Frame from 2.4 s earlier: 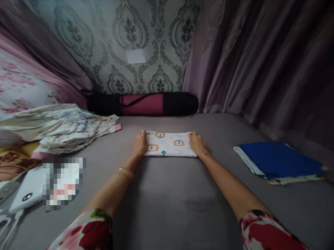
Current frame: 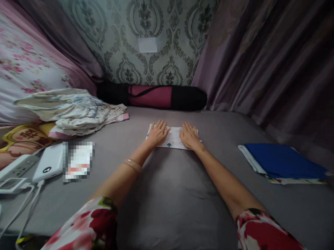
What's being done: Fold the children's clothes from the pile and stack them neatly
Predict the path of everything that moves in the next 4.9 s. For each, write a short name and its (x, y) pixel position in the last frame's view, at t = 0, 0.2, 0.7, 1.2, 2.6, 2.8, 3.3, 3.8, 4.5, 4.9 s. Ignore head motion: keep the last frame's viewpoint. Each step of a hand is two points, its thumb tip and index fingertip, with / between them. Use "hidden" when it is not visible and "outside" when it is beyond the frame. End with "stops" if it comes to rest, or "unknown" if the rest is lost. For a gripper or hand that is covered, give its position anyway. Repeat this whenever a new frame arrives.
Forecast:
left hand: (168, 130)/(166, 124) (172, 135)/(171, 129) (168, 134)/(168, 128) (168, 132)/(166, 127) (157, 132)/(152, 127) (160, 130)/(155, 124) (164, 132)/(159, 127) (170, 134)/(167, 128) (167, 132)/(168, 130) (159, 127)/(160, 127)
right hand: (181, 131)/(183, 125) (174, 134)/(175, 128) (171, 135)/(171, 129) (176, 135)/(178, 128) (190, 136)/(193, 130) (189, 134)/(192, 128) (183, 135)/(187, 129) (177, 135)/(180, 128) (171, 136)/(171, 129) (187, 131)/(186, 128)

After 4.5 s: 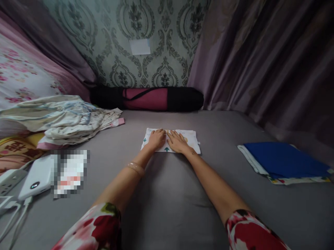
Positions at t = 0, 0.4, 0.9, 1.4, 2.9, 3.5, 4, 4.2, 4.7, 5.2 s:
left hand: (164, 135)/(165, 133) (156, 131)/(157, 130) (154, 133)/(156, 131) (154, 131)/(156, 130) (145, 142)/(151, 142) (151, 144)/(157, 140) (169, 143)/(168, 136) (168, 142)/(167, 136) (162, 140)/(158, 134) (156, 138)/(152, 133)
right hand: (169, 139)/(168, 132) (184, 133)/(183, 129) (187, 132)/(184, 131) (187, 132)/(184, 131) (197, 146)/(189, 147) (187, 145)/(181, 142) (171, 143)/(170, 135) (171, 143)/(171, 135) (176, 141)/(177, 134) (184, 139)/(186, 134)

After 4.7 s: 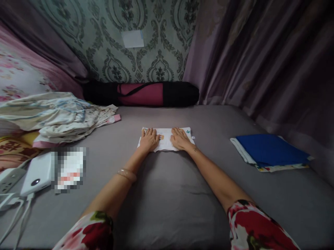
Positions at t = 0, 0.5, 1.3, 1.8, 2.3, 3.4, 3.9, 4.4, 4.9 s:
left hand: (158, 135)/(155, 130) (153, 134)/(148, 129) (165, 139)/(160, 132) (161, 136)/(159, 129) (163, 137)/(162, 131) (150, 133)/(147, 129) (144, 135)/(141, 132) (150, 137)/(143, 139) unknown
right hand: (173, 136)/(173, 129) (180, 134)/(182, 129) (170, 137)/(173, 129) (166, 137)/(167, 129) (165, 137)/(166, 131) (183, 134)/(186, 128) (189, 133)/(188, 130) (188, 137)/(190, 139) (186, 140)/(186, 138)

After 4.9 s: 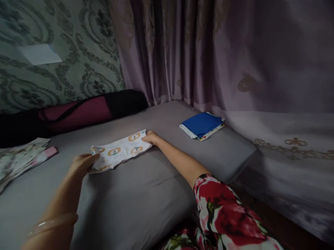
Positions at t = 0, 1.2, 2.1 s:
white lion-print cloth: (121, 151) (199, 118) (201, 122)
right hand: (144, 141)/(144, 139) (211, 110)/(209, 109) (218, 113)/(215, 110)

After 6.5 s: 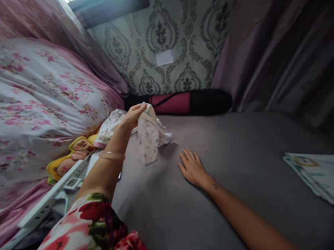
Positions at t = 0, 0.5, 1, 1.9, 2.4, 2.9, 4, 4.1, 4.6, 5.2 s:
white baby jacket with blue trim: (149, 132) (175, 156) (170, 164) (199, 160) (191, 160) (192, 160) (197, 150) (195, 146) (196, 132) (195, 128)
left hand: (148, 103)/(148, 108) (180, 147)/(172, 147) (166, 136)/(153, 132) (188, 154)/(183, 157) (173, 156)/(173, 154) (174, 166)/(172, 163) (168, 113)/(168, 114) (166, 112)/(166, 114) unknown
right hand: (180, 164)/(180, 155) (193, 150)/(190, 137) (192, 171)/(187, 170) (232, 165)/(237, 167) (210, 156)/(205, 155) (211, 156)/(212, 158) (242, 112)/(229, 113) (240, 112)/(227, 112) (246, 104)/(234, 104) (242, 101)/(230, 102)

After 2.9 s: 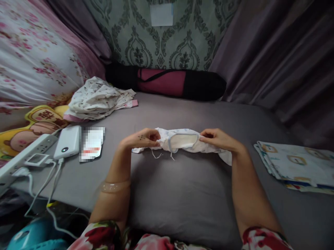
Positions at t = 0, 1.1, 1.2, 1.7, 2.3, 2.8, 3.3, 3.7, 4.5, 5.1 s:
white baby jacket with blue trim: (180, 141) (190, 133) (188, 130) (190, 115) (189, 110) (190, 113) (195, 166) (179, 169) (180, 143) (180, 137)
left hand: (162, 145)/(159, 143) (163, 82)/(162, 85) (161, 81)/(160, 86) unknown
right hand: (199, 139)/(198, 141) (249, 92)/(232, 93) (245, 93)/(228, 93) (249, 86)/(235, 86) (244, 84)/(231, 84) (246, 91)/(235, 85) (302, 122)/(262, 109) (206, 132)/(203, 135) (198, 121)/(198, 123) (193, 115)/(192, 116)

